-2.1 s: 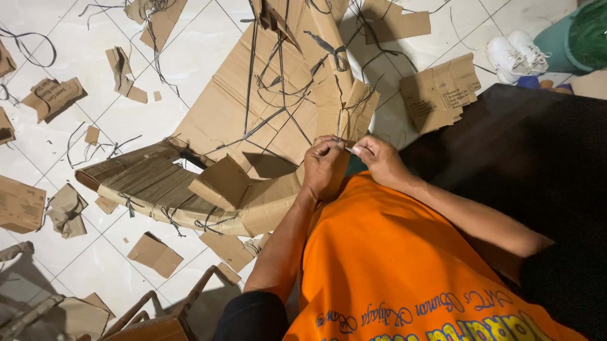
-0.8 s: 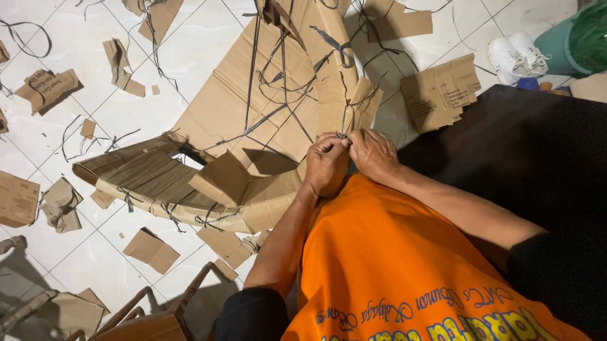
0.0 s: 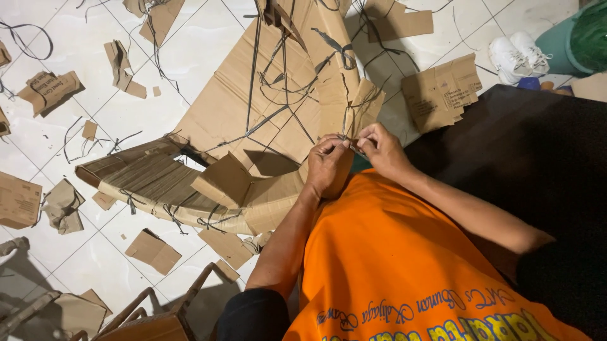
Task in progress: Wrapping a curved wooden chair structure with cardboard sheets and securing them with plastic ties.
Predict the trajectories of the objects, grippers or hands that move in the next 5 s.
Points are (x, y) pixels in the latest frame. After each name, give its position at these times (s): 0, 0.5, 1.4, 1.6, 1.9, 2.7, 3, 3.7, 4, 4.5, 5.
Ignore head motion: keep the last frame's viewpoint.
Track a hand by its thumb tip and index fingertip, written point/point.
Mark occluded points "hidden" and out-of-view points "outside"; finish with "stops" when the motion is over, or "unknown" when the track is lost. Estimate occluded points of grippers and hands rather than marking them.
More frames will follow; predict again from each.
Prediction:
left hand: (347, 143)/(347, 148) (347, 142)/(347, 148) (343, 141)/(345, 146) (344, 141)/(347, 146) (346, 142)/(347, 147) (345, 140)/(346, 147) (345, 141)/(346, 146) (344, 139)/(345, 146) (338, 139)/(339, 147) (327, 141)/(328, 149) (328, 141)/(330, 146)
right hand: (361, 140)/(362, 134) (356, 159)/(354, 156) (346, 155)/(347, 150) (346, 153)/(350, 146) (351, 149)/(352, 137) (351, 148)/(355, 143) (354, 150)/(355, 145) (359, 149)/(359, 146) (360, 147)/(358, 156) (368, 133)/(370, 140) (368, 132)/(367, 135)

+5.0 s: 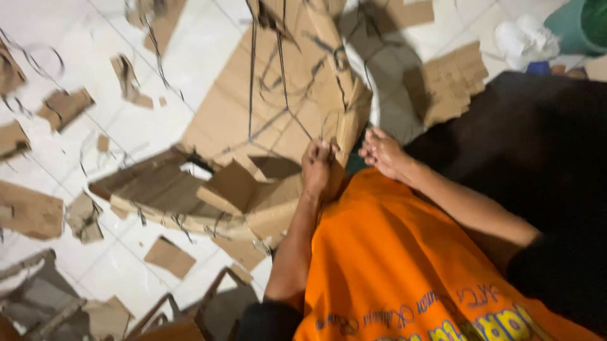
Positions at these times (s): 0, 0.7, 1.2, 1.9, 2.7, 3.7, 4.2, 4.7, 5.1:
dark plastic tie: (341, 147) (346, 141) (345, 140) (345, 141) (336, 143) (340, 147) (340, 150) (346, 149) (331, 157)
left hand: (326, 144)/(329, 149) (351, 150)/(352, 149) (346, 146)/(348, 151) (345, 141)/(346, 147) (341, 153)/(327, 135) (342, 156)/(341, 151) (338, 154)/(339, 152) (337, 201)/(314, 178) (310, 221)/(295, 197)
right hand: (368, 132)/(367, 135) (350, 138)/(359, 146) (350, 144)/(348, 132) (348, 148)/(347, 147) (345, 146)/(343, 145) (344, 146)/(345, 154) (349, 145)/(351, 150) (367, 142)/(369, 131) (329, 184)/(318, 169)

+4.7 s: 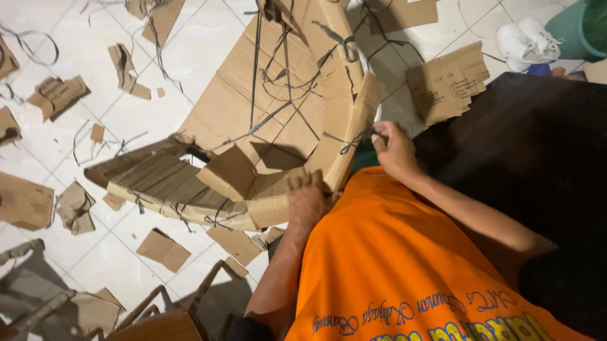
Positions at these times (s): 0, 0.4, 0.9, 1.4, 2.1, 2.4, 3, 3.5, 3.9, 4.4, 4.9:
cardboard-wrapped curved wooden chair: (268, 123) (262, 128) (253, 137) (253, 135) (252, 134) (246, 141) (255, 134) (252, 136) (247, 137) (254, 129) (258, 127)
folded cardboard sheet: (229, 172) (229, 172) (217, 204) (219, 202) (217, 215) (211, 220) (226, 202) (217, 206) (223, 210) (237, 205) (244, 197)
left hand: (341, 194)/(319, 171) (314, 215)/(299, 190) (253, 200)/(244, 190) (221, 205)/(206, 211) (209, 216)/(204, 224) (218, 216)/(203, 210) (263, 224)/(259, 208) (259, 224)/(258, 206) (239, 210)/(217, 189) (229, 177)/(231, 177) (248, 169)/(246, 168)
right hand: (374, 136)/(376, 126) (335, 177)/(325, 161) (321, 198)/(315, 183) (317, 197)/(313, 182) (317, 197)/(312, 183) (308, 211)/(298, 192) (309, 206)/(301, 197) (307, 210)/(293, 196) (297, 220)/(287, 196) (298, 221)/(289, 195) (292, 222)/(290, 193)

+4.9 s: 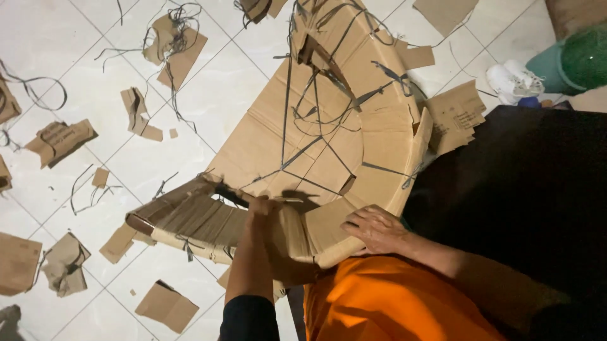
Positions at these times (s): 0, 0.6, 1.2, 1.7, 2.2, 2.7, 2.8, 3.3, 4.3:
cardboard-wrapped curved wooden chair: (298, 164) (297, 161) (298, 163) (295, 166) (296, 171) (298, 174) (298, 174) (303, 172) (317, 152)
folded cardboard sheet: (287, 237) (288, 232) (290, 235) (278, 237) (278, 240) (279, 240) (279, 240) (283, 239) (301, 231)
left hand: (282, 208)/(279, 207) (291, 190)/(277, 200) (275, 206)/(268, 205) (335, 268)/(322, 231) (320, 276)/(320, 241) (311, 258)/(308, 247) (311, 258)/(309, 248) (327, 283)/(325, 245) (353, 269)/(339, 216)
right hand: (351, 259)/(344, 229) (350, 233)/(346, 226) (351, 233)/(347, 226) (344, 259)/(334, 231) (345, 260)/(336, 237) (348, 256)/(336, 238) (348, 256)/(337, 238) (346, 259)/(337, 236) (473, 156)/(459, 152)

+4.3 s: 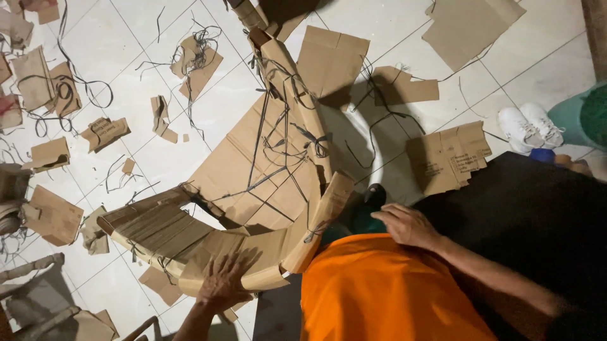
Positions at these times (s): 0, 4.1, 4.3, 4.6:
cardboard-wrapped curved wooden chair: (251, 189) hidden (252, 166) (257, 159)
right hand: (387, 221)/(373, 214) (395, 112)/(399, 118) (419, 93)/(419, 101) (514, 15)/(509, 35)

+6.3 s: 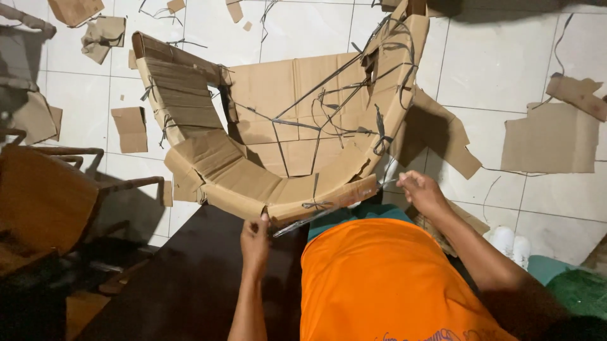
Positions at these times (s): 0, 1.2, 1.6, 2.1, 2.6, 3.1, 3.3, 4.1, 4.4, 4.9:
dark plastic tie: (327, 212) (381, 190) (361, 180) (360, 177) (360, 182) (363, 180) (382, 191) (420, 165) (431, 185) (433, 178)
left hand: (266, 218)/(263, 226) (393, 209)/(387, 206) (347, 163)/(359, 168) (330, 165)/(311, 159) (356, 170)/(341, 155) (357, 173)/(351, 156) (384, 196)/(387, 184) (341, 166)/(344, 164) (411, 194)/(415, 181) (443, 187)/(442, 187)
right hand: (401, 176)/(398, 187) (387, 176)/(376, 159) (380, 204)/(368, 204) (391, 202)/(383, 208) (379, 205)/(374, 211) (380, 203)/(374, 205) (385, 195)/(385, 192) (490, 179)/(479, 188) (468, 174)/(459, 176) (438, 183)/(436, 179)

